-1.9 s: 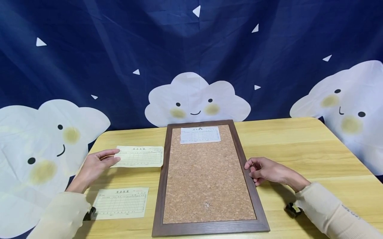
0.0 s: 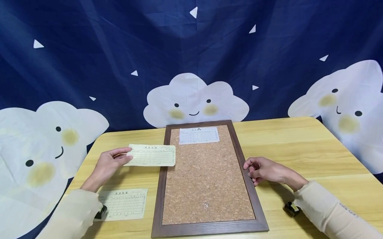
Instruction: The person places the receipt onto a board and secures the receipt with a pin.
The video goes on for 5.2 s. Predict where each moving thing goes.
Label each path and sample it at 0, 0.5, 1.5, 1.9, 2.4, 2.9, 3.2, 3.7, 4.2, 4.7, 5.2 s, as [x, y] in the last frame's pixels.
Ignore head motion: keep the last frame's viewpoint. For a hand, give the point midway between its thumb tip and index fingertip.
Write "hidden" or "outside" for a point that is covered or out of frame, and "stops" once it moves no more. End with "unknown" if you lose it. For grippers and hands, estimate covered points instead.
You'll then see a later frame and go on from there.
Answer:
pale yellow paper receipt: [151, 155] [154, 154] [159, 153] [162, 152] [163, 153] [165, 152] [167, 152] [170, 152] [173, 152] [176, 153] [180, 152]
left hand: [130, 152] [133, 151] [138, 151] [140, 151] [141, 150] [143, 150] [145, 150] [148, 150] [151, 151] [153, 152] [156, 151]
right hand: [246, 174] [245, 173] [230, 164] [223, 160] [214, 157] [208, 154] [205, 154] [201, 151] [197, 152] [198, 152] [201, 151]

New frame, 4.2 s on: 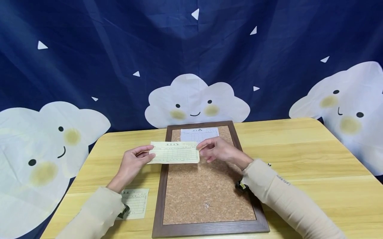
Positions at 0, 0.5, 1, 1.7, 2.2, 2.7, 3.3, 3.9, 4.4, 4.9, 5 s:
pale yellow paper receipt: [174, 153] [177, 153] [181, 152] [190, 150] [195, 149] [199, 150] [201, 151] stops
left hand: [152, 151] [155, 152] [158, 152] [167, 149] [172, 149] [176, 149] [180, 150] [179, 151] stops
right hand: [198, 153] [199, 153] [202, 151] [211, 147] [216, 147] [220, 147] [220, 148] [219, 149] [219, 150] stops

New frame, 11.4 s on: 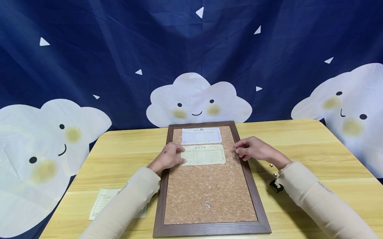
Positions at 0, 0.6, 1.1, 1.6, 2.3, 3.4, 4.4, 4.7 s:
right hand: [234, 150] [242, 151] [247, 153] [251, 155] [260, 155] [269, 161] [270, 166] [269, 166]

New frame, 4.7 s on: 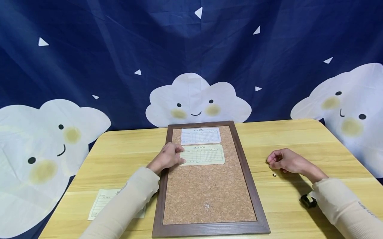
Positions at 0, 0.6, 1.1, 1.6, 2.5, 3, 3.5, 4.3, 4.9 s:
small metal push pin: [269, 163] [268, 158] [266, 155] [265, 155] [260, 154] [258, 152] [255, 151] [252, 150] [249, 149]
right hand: [268, 166] [269, 163] [268, 159] [265, 158] [261, 155] [258, 154] [256, 153] [252, 152] [249, 151]

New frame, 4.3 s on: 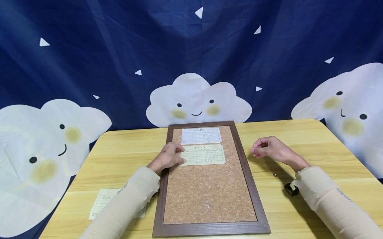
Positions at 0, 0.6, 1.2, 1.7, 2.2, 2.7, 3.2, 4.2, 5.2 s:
small metal push pin: [252, 150] [249, 149] [247, 147] [245, 146] [243, 145] [239, 145] [237, 143] [230, 139] [226, 137]
right hand: [253, 152] [250, 151] [248, 148] [245, 149] [243, 146] [242, 146] [239, 144] [231, 140] [225, 137]

